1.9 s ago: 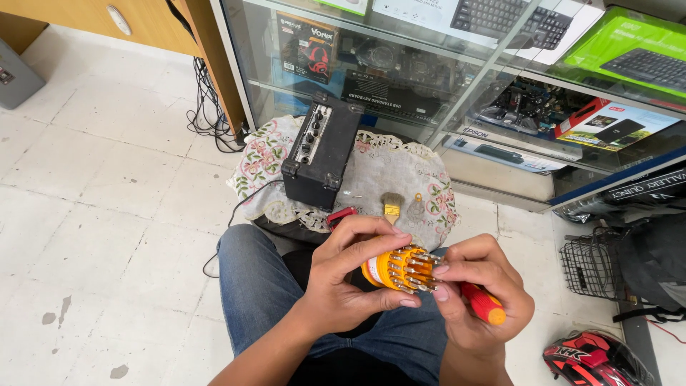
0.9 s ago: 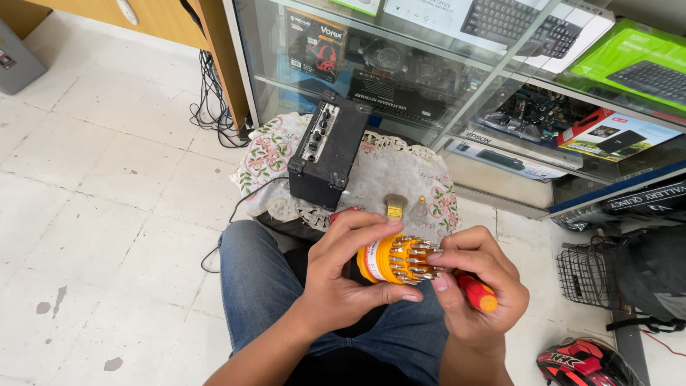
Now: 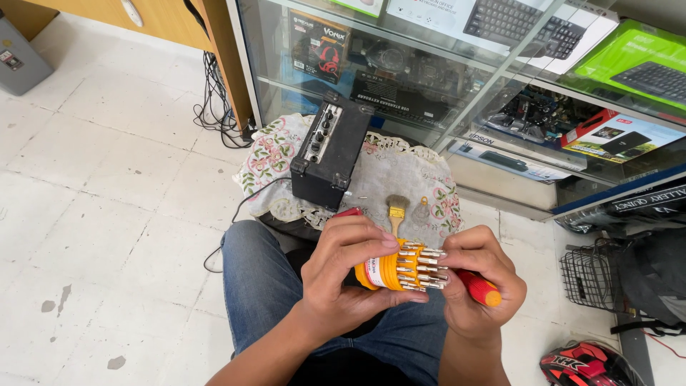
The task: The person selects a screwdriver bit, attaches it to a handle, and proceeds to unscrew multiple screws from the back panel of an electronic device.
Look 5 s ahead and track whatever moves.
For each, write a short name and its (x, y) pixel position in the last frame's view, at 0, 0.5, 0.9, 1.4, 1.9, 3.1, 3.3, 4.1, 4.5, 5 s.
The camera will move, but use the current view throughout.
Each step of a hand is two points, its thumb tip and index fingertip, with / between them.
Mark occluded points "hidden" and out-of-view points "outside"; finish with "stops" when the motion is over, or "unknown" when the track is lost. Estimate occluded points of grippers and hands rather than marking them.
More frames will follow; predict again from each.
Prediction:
yellow screwdriver bit holder: (391, 267) (365, 250) (340, 243) (276, 227) (241, 220) (241, 225) (241, 225) (246, 222) (249, 219) (285, 215)
red and yellow screwdriver handle: (480, 288) (484, 281) (467, 272) (394, 173) (358, 165) (354, 163) (351, 163) (356, 165) (355, 167) (373, 167)
small metal screwdriver bit: (436, 268) (441, 255) (428, 247) (362, 166) (344, 170) (341, 171) (339, 171) (339, 169) (339, 172) (342, 165)
left hand: (425, 299)/(393, 246) (397, 280)/(363, 230) (375, 271)/(332, 225) (309, 244)/(260, 210) (274, 235)/(219, 207) (276, 238)/(224, 211) (277, 240)/(222, 211) (281, 236)/(227, 209) (283, 237)/(229, 207) (285, 228)/(270, 193)
right hand: (445, 276)/(442, 258) (451, 260)/(449, 247) (429, 253)/(434, 242) (368, 167)/(365, 164) (346, 170)/(344, 163) (344, 171)/(342, 164) (340, 170)/(339, 171) (342, 170)/(337, 165) (340, 170)/(337, 169) (343, 165)/(345, 152)

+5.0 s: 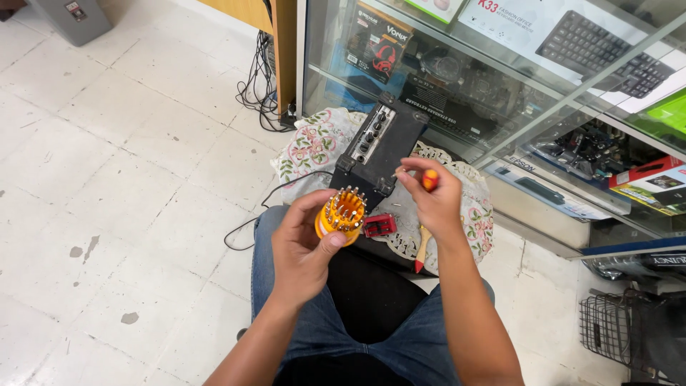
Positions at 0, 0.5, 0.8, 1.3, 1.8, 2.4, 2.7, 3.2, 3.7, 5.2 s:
yellow screwdriver bit holder: (341, 217) (402, 256) (417, 269) (430, 282) (430, 284) (442, 291) (445, 292) (439, 289) (427, 263) (429, 274)
red and yellow screwdriver handle: (429, 180) (517, 302) (560, 366) outside (522, 379) (536, 363) (540, 372) (542, 368) (516, 332) (513, 336)
small metal screwdriver bit: (397, 173) (449, 264) (473, 295) (469, 308) (461, 296) (469, 300) (470, 298) hidden hidden hidden
left hand: (340, 230)/(327, 191) (397, 285)/(404, 228) (417, 304)/(421, 240) (440, 324)/(432, 256) (446, 327)/(433, 260) (460, 329)/(444, 274) (463, 333)/(445, 277) (460, 331)/(437, 265) (432, 296)/(424, 238) (408, 240)/(462, 261)
right hand: (398, 172)/(402, 160) (451, 272)/(457, 264) (497, 320)/(490, 304) (478, 327)/(505, 337) (477, 309)/(508, 353) (488, 324)/(505, 323) (493, 323)/(504, 325) (491, 317)/(497, 312) (467, 293)/(466, 272) (443, 302)/(482, 288)

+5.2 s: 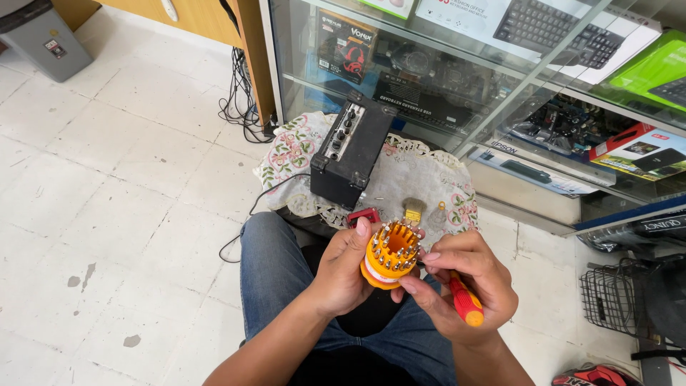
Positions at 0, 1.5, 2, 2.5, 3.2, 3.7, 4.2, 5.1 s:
yellow screwdriver bit holder: (390, 255) (387, 281) (390, 290) (392, 293) (392, 277) (393, 248) (399, 244) (401, 242)
red and yellow screwdriver handle: (465, 301) (466, 329) (474, 340) (473, 339) (477, 306) (483, 313) (468, 307) (475, 308)
left hand: (365, 224)/(422, 240) (376, 225)/(420, 273) (380, 233)/(423, 284) (383, 239)/(425, 282) (378, 232)/(422, 258) (372, 224)/(406, 215) (380, 249)/(401, 212) (416, 287)/(396, 211)
right hand: (401, 278)/(433, 260) (402, 309)/(430, 287) (423, 308)/(430, 296) (425, 309)/(429, 295) (427, 280)/(434, 270) (437, 281)/(443, 273) (415, 271)/(430, 266) (420, 266)/(439, 265)

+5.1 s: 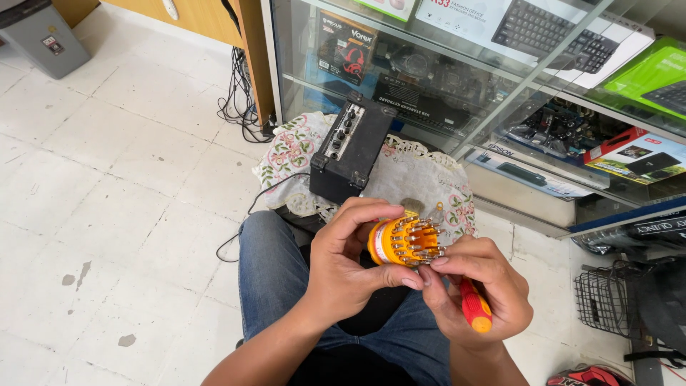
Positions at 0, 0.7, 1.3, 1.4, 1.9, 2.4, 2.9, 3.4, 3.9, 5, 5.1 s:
yellow screwdriver bit holder: (402, 241) (403, 241) (407, 248) (409, 250) (408, 252) (394, 255) (394, 248) (397, 248) (396, 237) stops
red and yellow screwdriver handle: (475, 307) (472, 308) (487, 316) (489, 315) (488, 311) (483, 297) (478, 288) (484, 283) (473, 300) (465, 276) (461, 274)
left hand: (417, 285)/(398, 211) (417, 285)/(399, 213) (418, 294)/(400, 218) (418, 296)/(400, 222) (421, 297)/(399, 224) (428, 285)/(390, 241) (427, 277)/(392, 228) (428, 291)/(389, 226) (430, 260)/(381, 241) (423, 268)/(384, 234) (418, 266)/(384, 235)
right hand: (421, 265)/(439, 264) (420, 266)/(438, 265) (440, 274)/(457, 270) (444, 273)/(457, 264) (444, 273)/(454, 261) (446, 261)/(452, 248) (444, 254)/(449, 241) (447, 246)/(455, 235) (428, 256)/(441, 249) (430, 241)/(435, 240) (427, 239)/(432, 244)

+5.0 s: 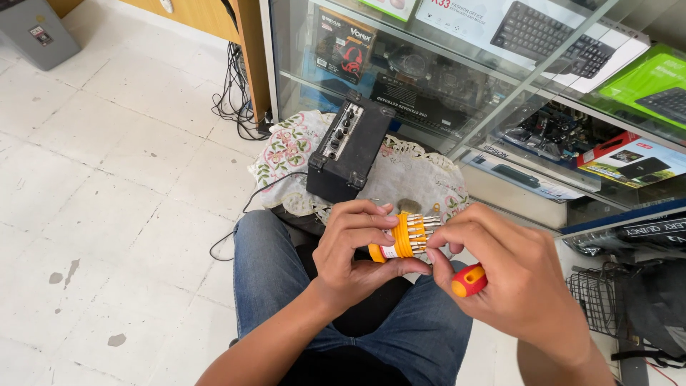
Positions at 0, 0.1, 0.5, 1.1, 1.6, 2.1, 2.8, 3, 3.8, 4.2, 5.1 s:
yellow screwdriver bit holder: (401, 237) (400, 238) (394, 229) (400, 229) (405, 234) (398, 215) (415, 180) (401, 177) (377, 191) stops
red and yellow screwdriver handle: (469, 281) (466, 278) (458, 251) (441, 268) (434, 275) (514, 259) (473, 220) (449, 243) (407, 207) (384, 173) (378, 174)
small metal screwdriver bit: (423, 247) (420, 245) (419, 232) hidden hidden (463, 231) (452, 205) (427, 230) (379, 197) (356, 172) (358, 178)
left hand: (426, 272)/(388, 237) (421, 270)/(388, 238) (419, 260)/(384, 226) (425, 258)/(392, 224) (428, 264)/(395, 228) (405, 234)/(393, 193) (428, 194)/(413, 166) (411, 188)/(405, 164) (356, 212)/(354, 200) (353, 185)/(343, 164) (355, 186)/(345, 167)
right hand: (434, 244)/(440, 243) (431, 243)/(437, 248) (431, 233)/(433, 233) (425, 234)/(431, 239) (446, 228)/(453, 248) (468, 234)/(484, 243) (453, 209)/(453, 203) (426, 233)/(426, 227) (380, 200)/(385, 193) (360, 171)/(363, 164) (362, 175)/(363, 170)

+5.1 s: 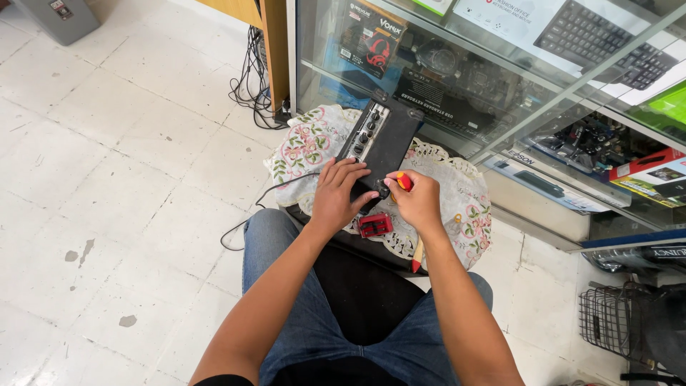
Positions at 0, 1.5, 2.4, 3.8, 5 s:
red and yellow screwdriver handle: (404, 181) (391, 180) (402, 162) (395, 163) (394, 157)
left hand: (379, 193)/(370, 172) (380, 188)/(375, 175) (380, 179)/(380, 174) (376, 175)/(380, 160) (382, 178)/(383, 166)
right hand: (387, 181)/(388, 175) (384, 184)/(381, 178) (402, 158)/(394, 145) (389, 164)/(398, 145) (381, 148)/(385, 147)

